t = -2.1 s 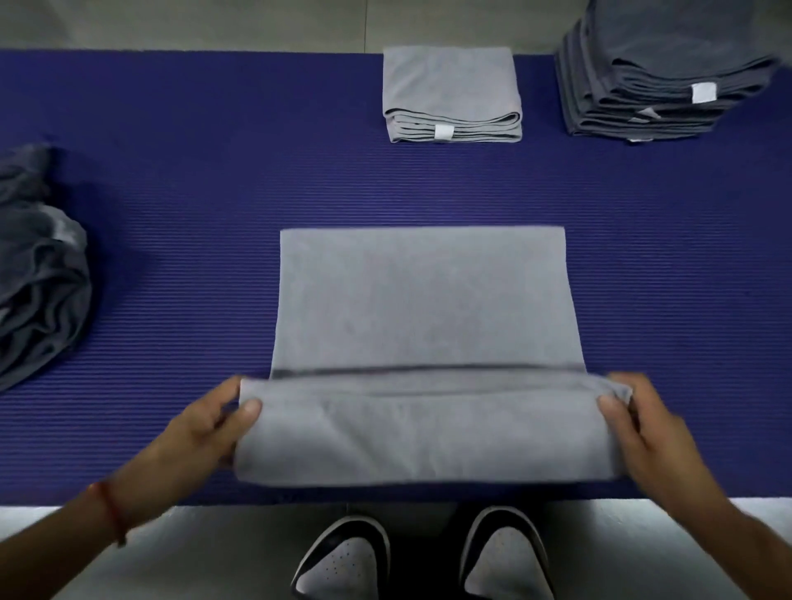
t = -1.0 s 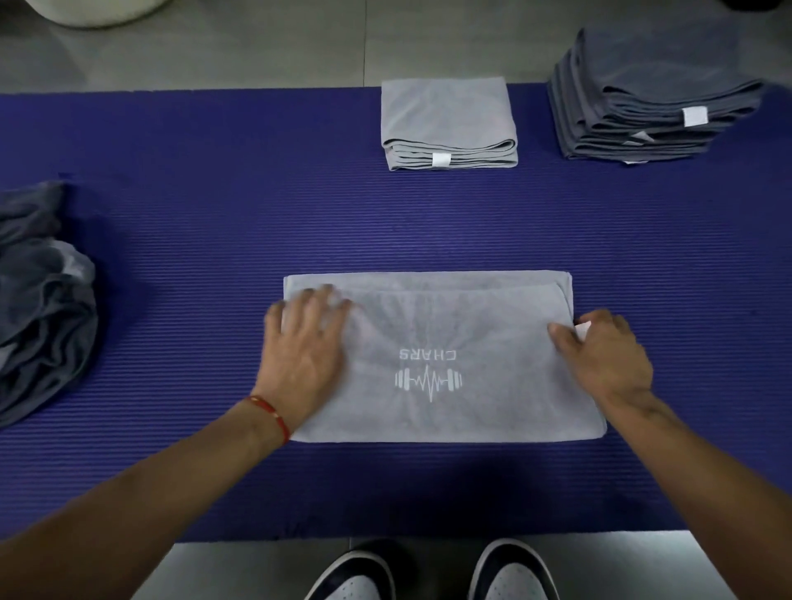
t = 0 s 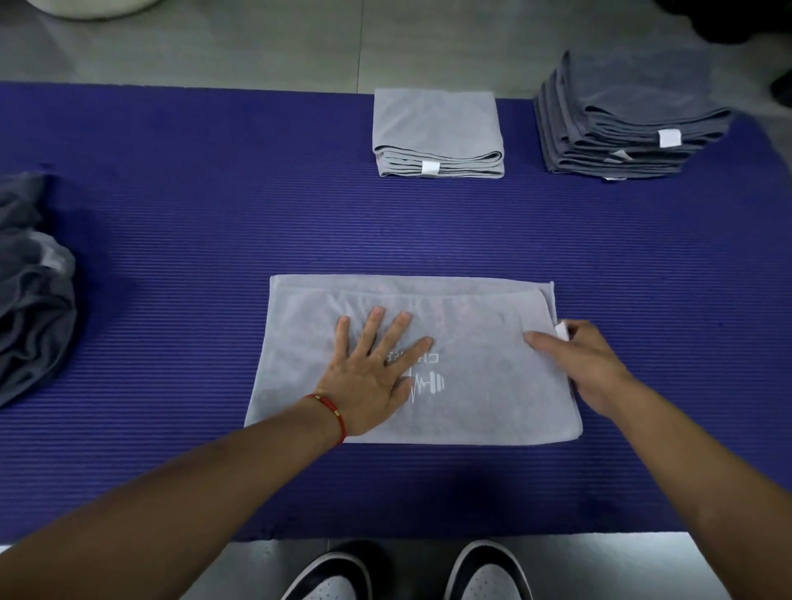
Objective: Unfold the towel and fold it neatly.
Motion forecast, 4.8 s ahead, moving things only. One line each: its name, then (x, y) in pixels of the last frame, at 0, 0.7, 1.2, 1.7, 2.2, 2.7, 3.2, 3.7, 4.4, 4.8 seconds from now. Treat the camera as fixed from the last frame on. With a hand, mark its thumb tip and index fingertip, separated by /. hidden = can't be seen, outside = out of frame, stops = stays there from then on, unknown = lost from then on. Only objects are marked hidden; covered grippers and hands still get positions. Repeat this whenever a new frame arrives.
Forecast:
light gray towel: (415, 359) (355, 353) (338, 359) (335, 362) (420, 291) (446, 189) (442, 120) stops
dark gray towel with logo: (31, 303) (31, 303) (31, 303) (31, 303) (31, 303) (31, 303) (31, 303) outside outside (78, 220)
left hand: (412, 375)/(426, 331) (358, 309)/(377, 306) (270, 336)/(266, 316) (340, 305)/(352, 267) (365, 267)/(373, 262) (375, 180)/(379, 153) (344, 236)/(351, 211) (7, 287)/outside (182, 297)/(190, 293) (187, 303)/(175, 232)
right hand: (522, 334)/(535, 336) (371, 325)/(362, 294) (397, 382)/(382, 342) (374, 394)/(398, 390) (537, 243)/(490, 270) (512, 170)/(511, 157) (502, 198)/(517, 190) (286, 287)/(279, 283) (236, 260)/(214, 240) (280, 303)/(266, 291)

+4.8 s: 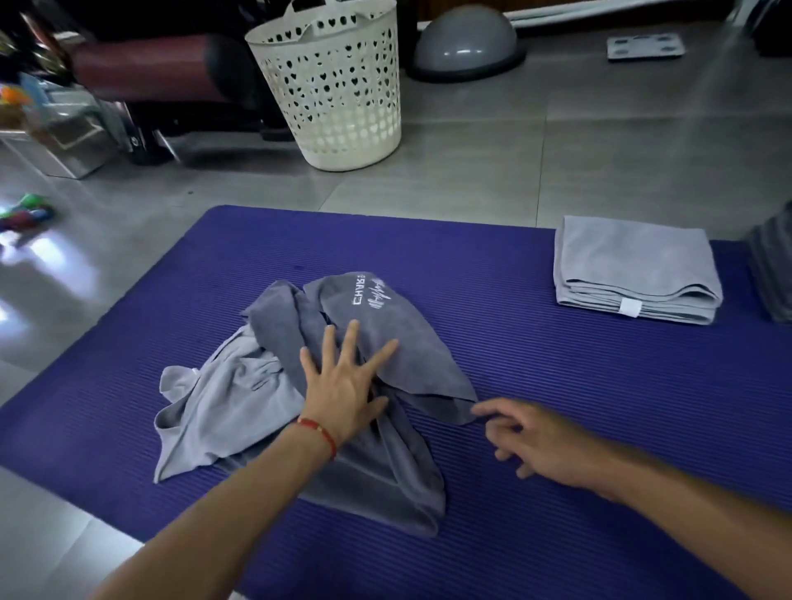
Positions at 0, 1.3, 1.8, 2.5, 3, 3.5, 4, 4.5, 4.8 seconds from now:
dark gray towel with logo: (377, 340) outside (631, 397) (525, 437) (531, 431) (537, 473) (553, 480) (636, 402) (765, 304)
pile of crumpled gray towels: (285, 427) (501, 472) stops
left hand: (387, 398)/(394, 338) (629, 290)/(630, 298) (458, 261)/(455, 266) (503, 491)/(532, 494) (592, 464)/(577, 467) (579, 466)/(557, 502) (550, 378)/(535, 393) (540, 264)/(551, 256) (665, 79)/(669, 107)
right hand: (483, 424)/(466, 408) outside outside (693, 541)/(692, 461) (761, 492)/(740, 458) (767, 556)/outside outside outside unknown

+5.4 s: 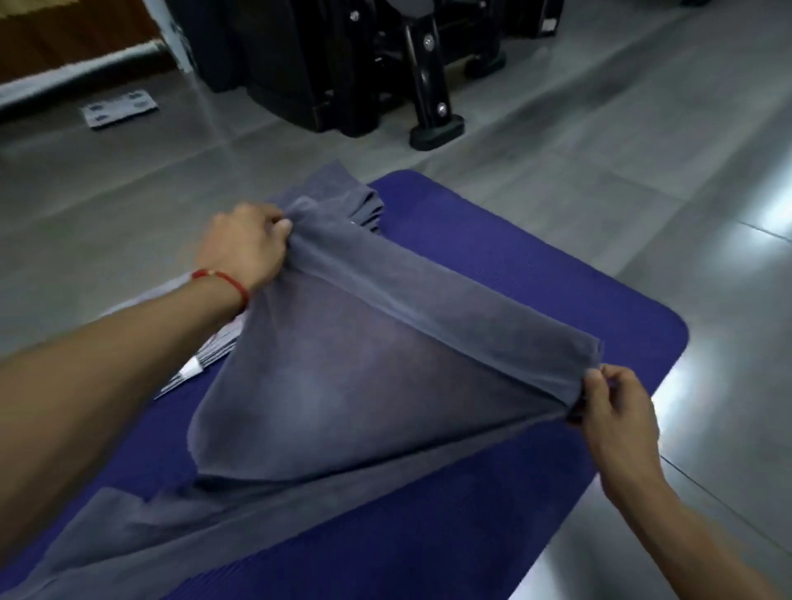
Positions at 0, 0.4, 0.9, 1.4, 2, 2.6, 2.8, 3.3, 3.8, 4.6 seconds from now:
dark gray towel with logo: (365, 371) (444, 370) (385, 418) (385, 418) (385, 418) (352, 447) (332, 459) (347, 490) (370, 459) (374, 477)
left hand: (291, 224)/(286, 241) (470, 209)/(455, 181) (239, 586)/(233, 533) outside outside outside outside outside outside (21, 587)/(14, 582)
right hand: (598, 367)/(586, 376) (688, 311)/(679, 325) (463, 427)/(458, 383) (169, 587)/(145, 575) (132, 576)/(109, 572) (94, 542)/(111, 513) (32, 540)/(50, 525) outside/(16, 594) outside (385, 549)/(384, 529)

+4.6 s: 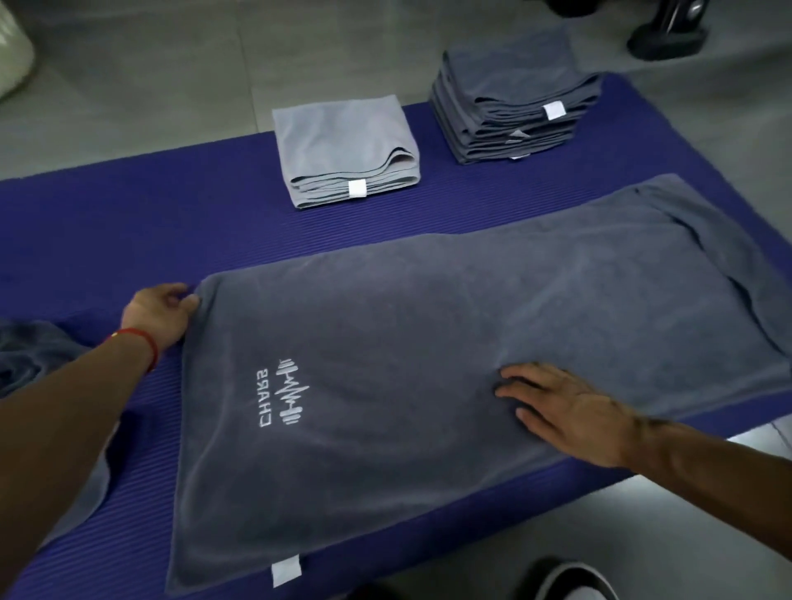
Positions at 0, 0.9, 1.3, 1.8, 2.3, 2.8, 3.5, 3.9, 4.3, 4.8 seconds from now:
dark gray towel with logo: (464, 359) (470, 338) (484, 326) (498, 339) (463, 346) (463, 346) (434, 348) (421, 340) (480, 340) (488, 343)
left hand: (200, 302)/(192, 297) (499, 298)/(500, 264) (493, 308)/(497, 270) (488, 310)/(492, 274) (490, 307)/(493, 270) (487, 340)/(486, 314) (429, 516)/(429, 517) (362, 541)/(394, 512) (260, 565)/(265, 542) (196, 584)/(200, 565)
right hand: (514, 401)/(501, 390) (590, 213)/(587, 204) (565, 210)/(564, 206) (656, 196)/(648, 185) (669, 257)/(687, 244) (657, 415)/(675, 395) (653, 460)/(648, 437) (667, 447)/(663, 408) (417, 488)/(415, 474) (343, 525)/(340, 521)

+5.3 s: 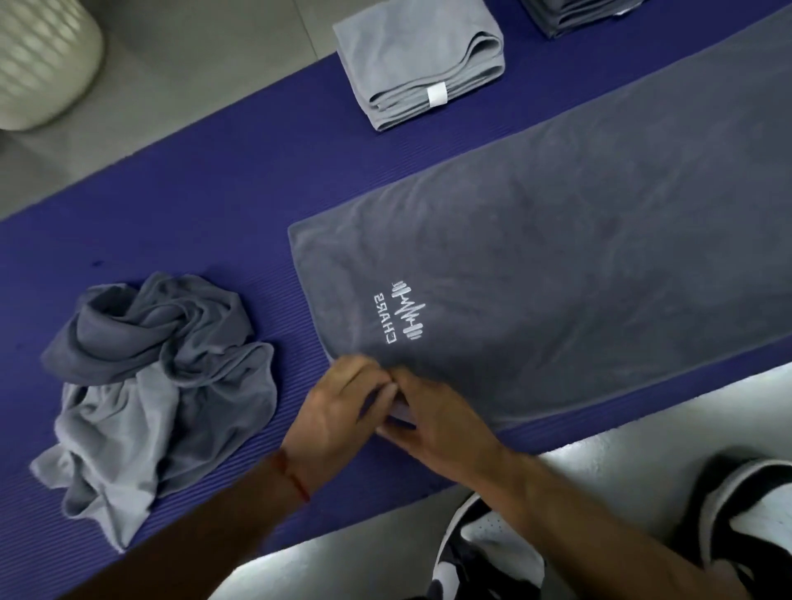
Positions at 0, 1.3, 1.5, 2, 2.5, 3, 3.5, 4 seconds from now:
dark gray towel with logo: (582, 254) (693, 215) (692, 205) (736, 188) (748, 180) (762, 179) (778, 7) outside
left hand: (390, 383)/(386, 392) outside outside outside outside outside outside outside
right hand: (372, 420)/(381, 392) outside outside outside outside outside outside unknown

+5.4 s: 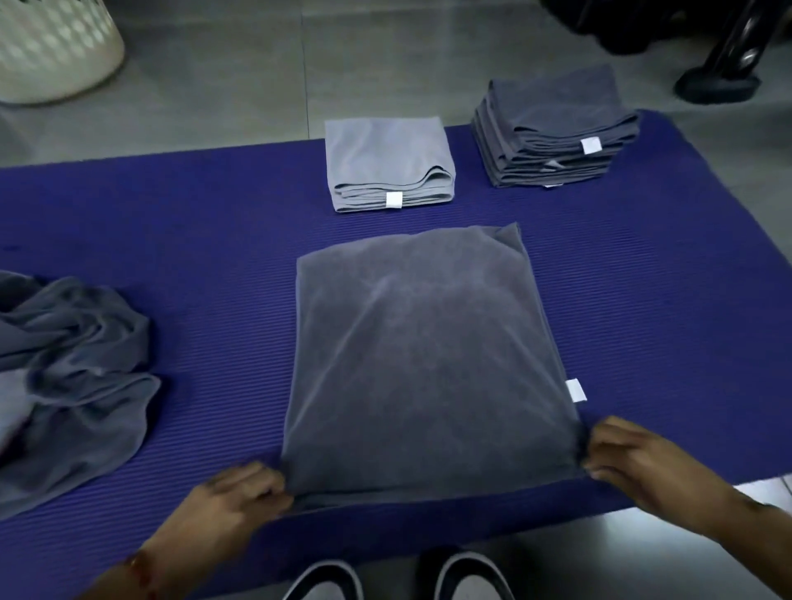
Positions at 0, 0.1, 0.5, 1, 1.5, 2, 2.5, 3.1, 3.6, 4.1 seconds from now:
dark gray towel with logo: (427, 371) (427, 377) (428, 355) (424, 323) (422, 326) (423, 326) (423, 354) (423, 354) (418, 350) (418, 315)
left hand: (280, 505)/(291, 508) (263, 513)/(292, 512) (304, 250)/(302, 273) (296, 239)/(304, 248) (310, 229)/(308, 236) (305, 232)/(284, 229) (360, 293)/(351, 263) (353, 504)/(376, 478) (303, 487)/(318, 476) (281, 342)/(297, 349)
right hand: (589, 470)/(595, 480) (594, 486)/(589, 478) (521, 230)/(531, 236) (526, 208)/(523, 219) (504, 207)/(505, 217) (509, 208)/(522, 207) (469, 284)/(484, 251) (521, 507)/(501, 462) (569, 472)/(553, 436) (566, 325)/(570, 344)

